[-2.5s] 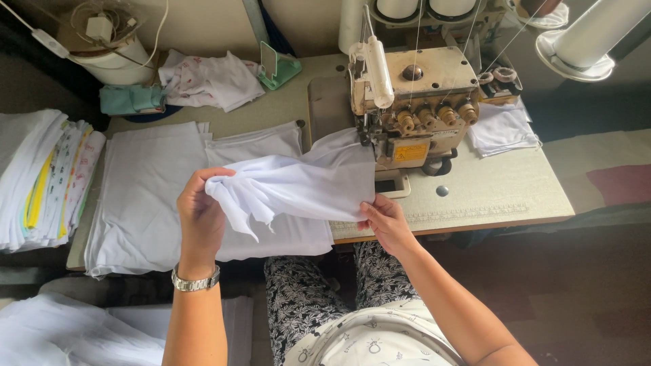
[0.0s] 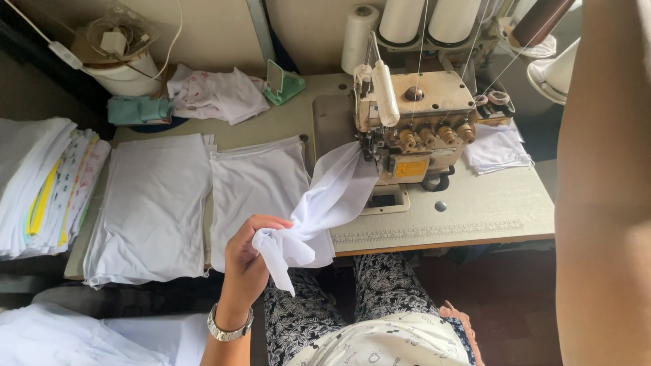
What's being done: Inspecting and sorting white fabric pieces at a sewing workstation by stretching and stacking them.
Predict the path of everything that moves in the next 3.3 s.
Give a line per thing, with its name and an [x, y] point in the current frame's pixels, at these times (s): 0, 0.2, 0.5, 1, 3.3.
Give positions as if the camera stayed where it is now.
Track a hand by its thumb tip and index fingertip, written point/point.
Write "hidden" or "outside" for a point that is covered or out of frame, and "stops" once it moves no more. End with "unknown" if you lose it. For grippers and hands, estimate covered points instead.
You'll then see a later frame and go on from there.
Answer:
white fabric piece: [315, 208] [314, 210] [316, 213] [318, 217] [333, 205]
left hand: [278, 237]/[283, 231] [279, 240]/[284, 234] [283, 244]/[288, 238] [289, 248]/[294, 243] [304, 236]/[311, 231]

